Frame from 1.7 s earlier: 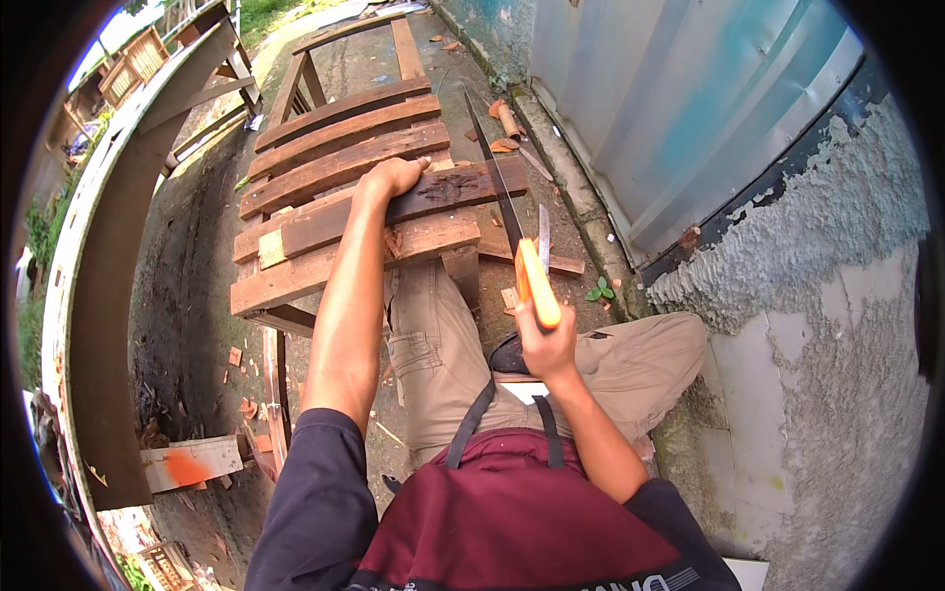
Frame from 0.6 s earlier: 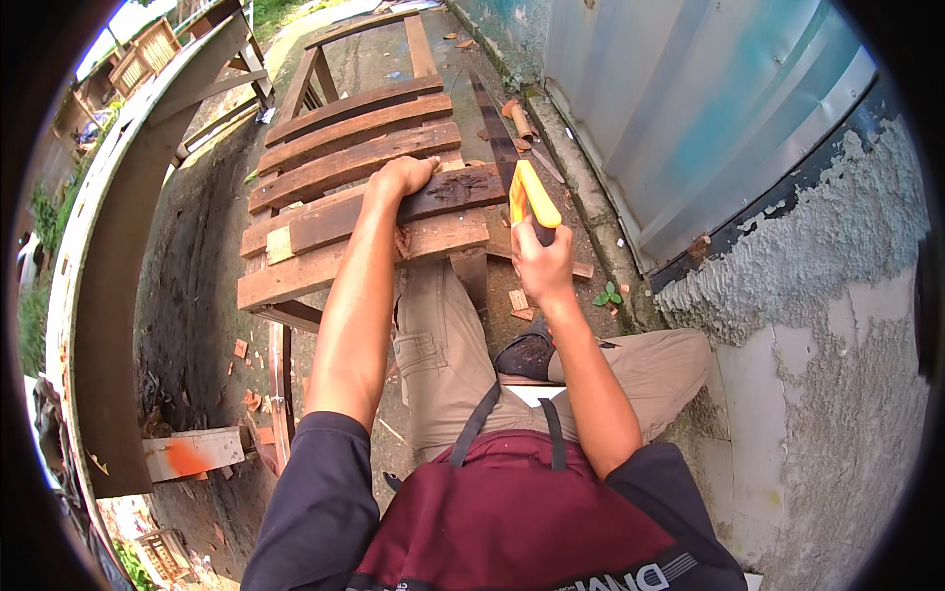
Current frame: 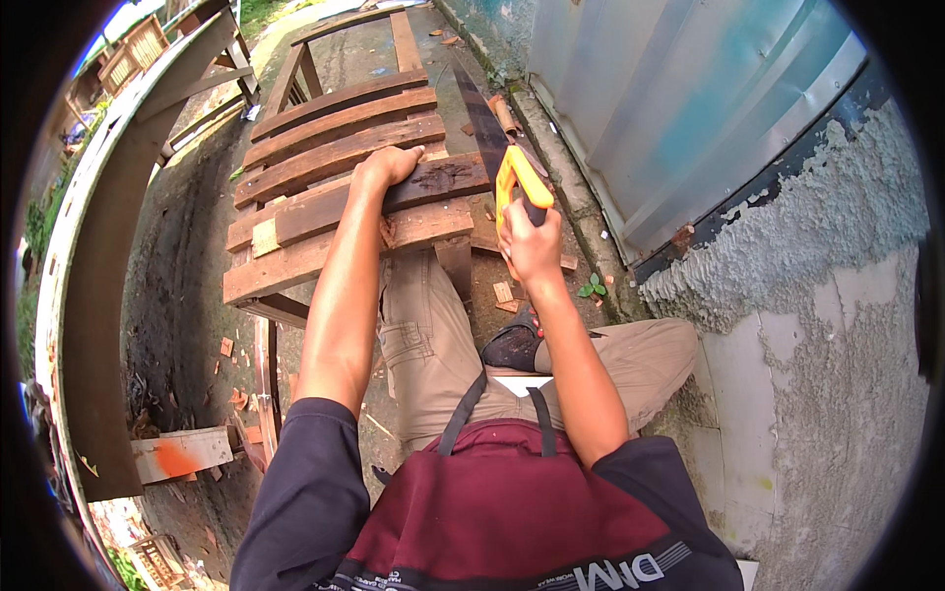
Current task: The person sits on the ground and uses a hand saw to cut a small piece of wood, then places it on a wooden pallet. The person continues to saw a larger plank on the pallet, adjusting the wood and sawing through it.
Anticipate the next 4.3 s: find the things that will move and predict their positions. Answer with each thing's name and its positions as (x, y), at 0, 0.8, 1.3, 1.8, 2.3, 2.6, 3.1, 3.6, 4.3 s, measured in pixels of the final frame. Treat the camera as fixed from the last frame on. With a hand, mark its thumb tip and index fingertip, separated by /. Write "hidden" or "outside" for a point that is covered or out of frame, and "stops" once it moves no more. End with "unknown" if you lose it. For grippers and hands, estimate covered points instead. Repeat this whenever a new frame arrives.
hand saw with orange-yellow handle: (499, 155) (503, 243) (496, 171) (492, 161) (501, 169) (498, 168) stops
left hand: (424, 147)/(397, 160) (418, 156)/(394, 166) (418, 152)/(397, 161) (420, 154)/(394, 166) (397, 166)/(378, 172) (400, 163)/(379, 172) (406, 155)/(385, 169) (434, 158)/(415, 169) (436, 154)/(414, 160)
right hand: (506, 219)/(507, 241) (506, 319)/(511, 329) (498, 236)/(497, 252) (494, 233)/(496, 249) (506, 237)/(505, 240) (498, 232)/(504, 245) (491, 225)/(499, 239) (500, 240)/(509, 254) (502, 232)/(502, 232)

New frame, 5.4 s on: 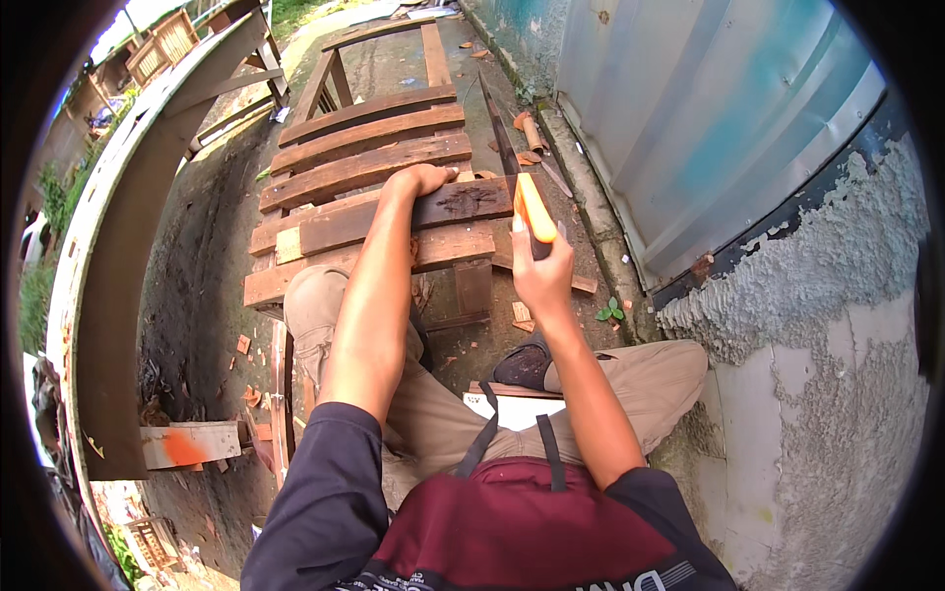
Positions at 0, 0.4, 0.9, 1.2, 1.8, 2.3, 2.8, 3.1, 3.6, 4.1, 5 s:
hand saw with orange-yellow handle: (515, 171) (510, 156) (527, 219) (530, 286) (526, 256) (524, 186) (513, 180) (538, 291) (515, 203) (520, 180) (530, 283)
right hand: (519, 224)/(520, 231) (514, 208)/(513, 229) (531, 298)/(529, 306) (528, 357)/(530, 367) (530, 327)/(533, 341) (537, 253)/(538, 268) (517, 227)/(515, 250) (539, 373)/(540, 390) (515, 276)/(521, 292) (525, 244)/(524, 263) (530, 359)/(531, 373)

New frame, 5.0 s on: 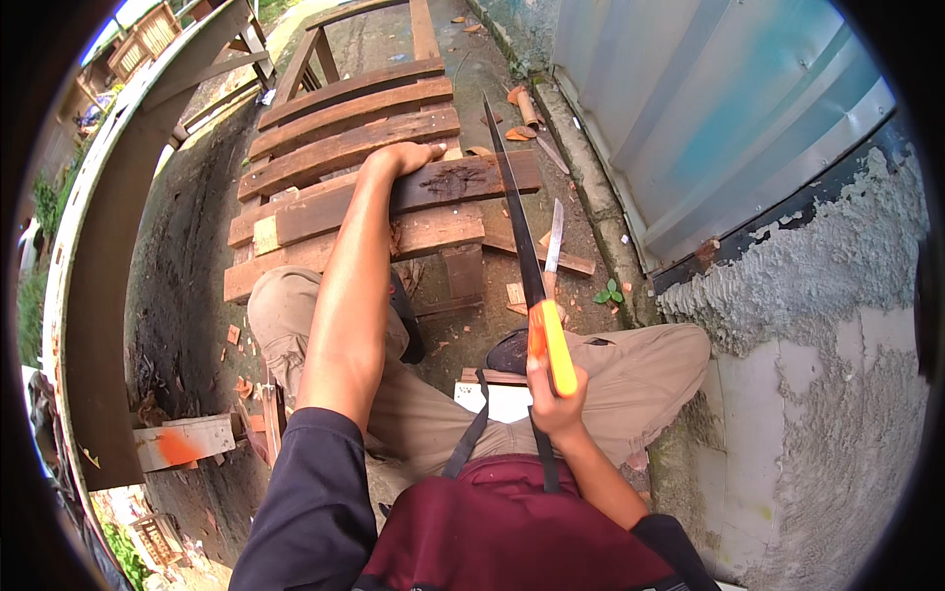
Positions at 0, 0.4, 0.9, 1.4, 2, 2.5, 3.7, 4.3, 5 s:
hand saw with orange-yellow handle: (530, 275) (521, 163) (540, 304) (549, 331) (543, 289) (520, 208) (507, 136) (507, 135) (510, 148)
right hand: (529, 359)/(530, 373) (525, 244)/(527, 269) (544, 387)/(543, 399) (549, 422)/(546, 429) (545, 373)/(541, 378) (525, 283)/(527, 302) (504, 208)/(510, 230) (508, 210)/(510, 230) (510, 228)/(515, 251)

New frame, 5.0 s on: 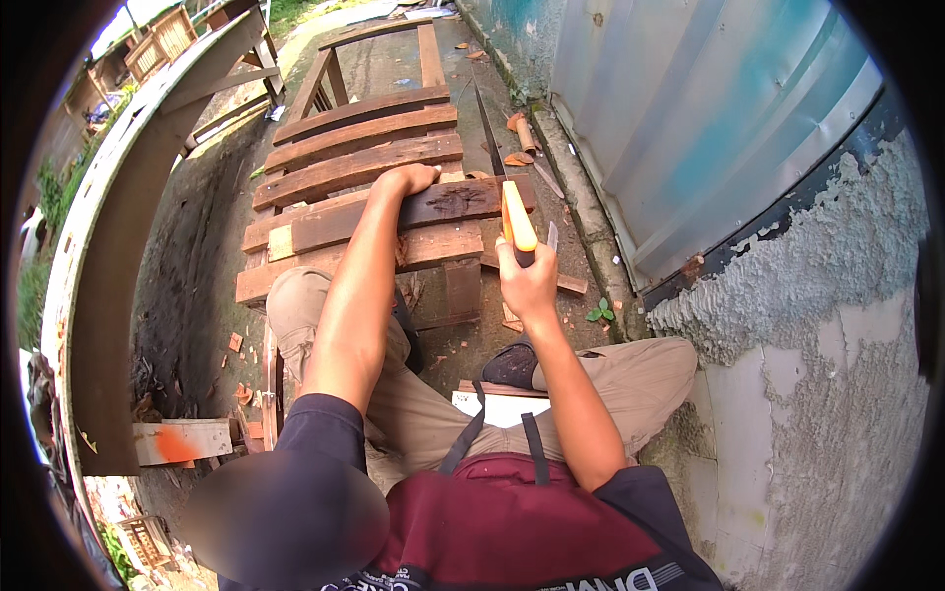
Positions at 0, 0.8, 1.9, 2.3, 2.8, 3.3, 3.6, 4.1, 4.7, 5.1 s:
hand saw with orange-yellow handle: (502, 177) (526, 285) (522, 243) (522, 246) (517, 270) (509, 211) (536, 342) (521, 288) (529, 310) (522, 247)
dark brown wooden plank: (399, 213) (416, 222) (396, 216) stops
left hand: (443, 167)/(425, 176) (440, 186)/(420, 186) (462, 200)/(427, 188) (427, 180)/(413, 184) (425, 178)/(410, 186) (417, 180)/(408, 188) (417, 185)/(407, 193) (468, 206)/(424, 188) (454, 191)/(419, 185) (449, 182)/(420, 189)
right hand: (502, 250)/(506, 271) (519, 355)/(521, 369) (525, 309)/(528, 317) (523, 310)/(526, 322) (517, 339)/(521, 354) (510, 285)/(515, 303) (540, 412)/(541, 419) (518, 355)/(523, 370) (529, 383)/(534, 396) (522, 322)/(525, 337)

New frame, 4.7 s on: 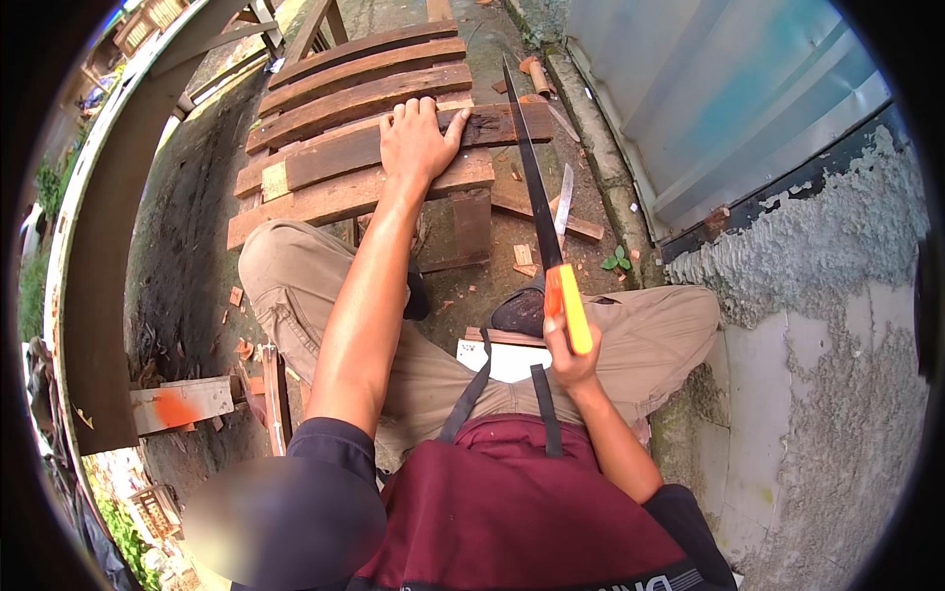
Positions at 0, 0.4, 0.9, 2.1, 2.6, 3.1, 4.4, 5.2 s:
hand saw with orange-yellow handle: (548, 244) (543, 174) (547, 272) (548, 268) (551, 284) (539, 220) (550, 248) (531, 156)
left hand: (468, 114)/(430, 110) (462, 104)/(430, 113) (450, 103)/(429, 118) (476, 97)/(454, 117) (472, 101)/(454, 119) (471, 104)/(455, 120) (479, 136)/(456, 114) (471, 124)/(457, 109)
right hand: (545, 324)/(550, 339) (540, 256)/(543, 272) (552, 347)/(553, 357) (553, 345)/(557, 355) (543, 356)/(547, 368) (536, 297)/(539, 307) (545, 334)/(548, 344) (525, 236)/(532, 256)

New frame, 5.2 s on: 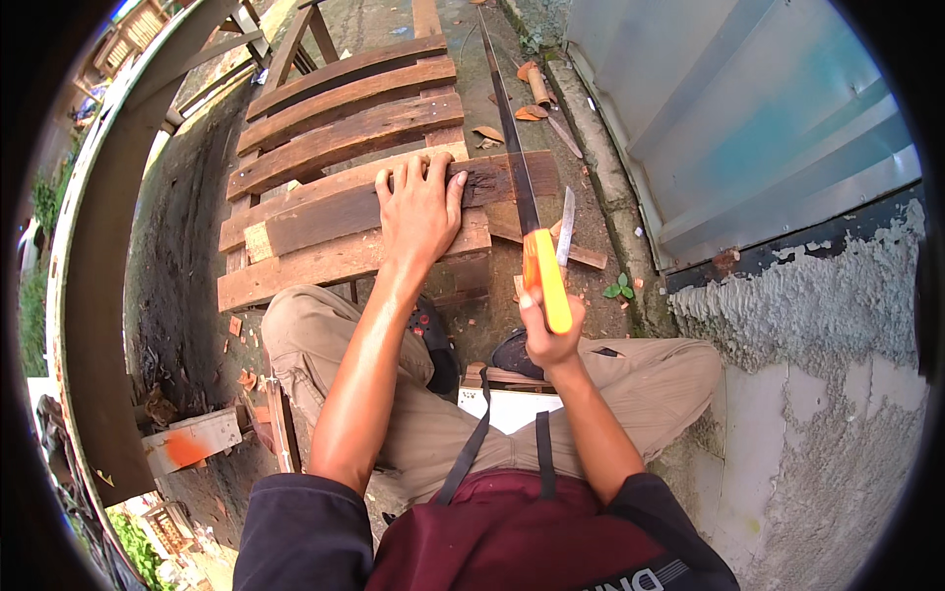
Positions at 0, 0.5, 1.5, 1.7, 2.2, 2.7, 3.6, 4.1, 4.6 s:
hand saw with orange-yellow handle: (527, 214) (529, 257) (527, 171) (529, 180) (516, 147) (513, 142) (540, 205) (520, 146) (507, 147)
dark brown wooden plank: (400, 199) (404, 206) (398, 216) (397, 216) (390, 209) (385, 205) (395, 219) (391, 222) (398, 212)
left hand: (459, 177)/(443, 158) (457, 187)/(439, 166) (488, 215)/(452, 167) (489, 219)/(450, 171) (490, 204)/(440, 168) (502, 197)/(441, 141) (502, 209)/(454, 163) (498, 219)/(451, 172) (491, 216)/(441, 178)
right hand: (522, 306)/(528, 325) (526, 346)/(533, 358) (537, 235)/(535, 260) (539, 254)/(540, 257) (526, 177)/(535, 182) (532, 149)/(541, 153) (571, 273)/(571, 270) (544, 204)/(542, 221) (519, 229)/(534, 218)

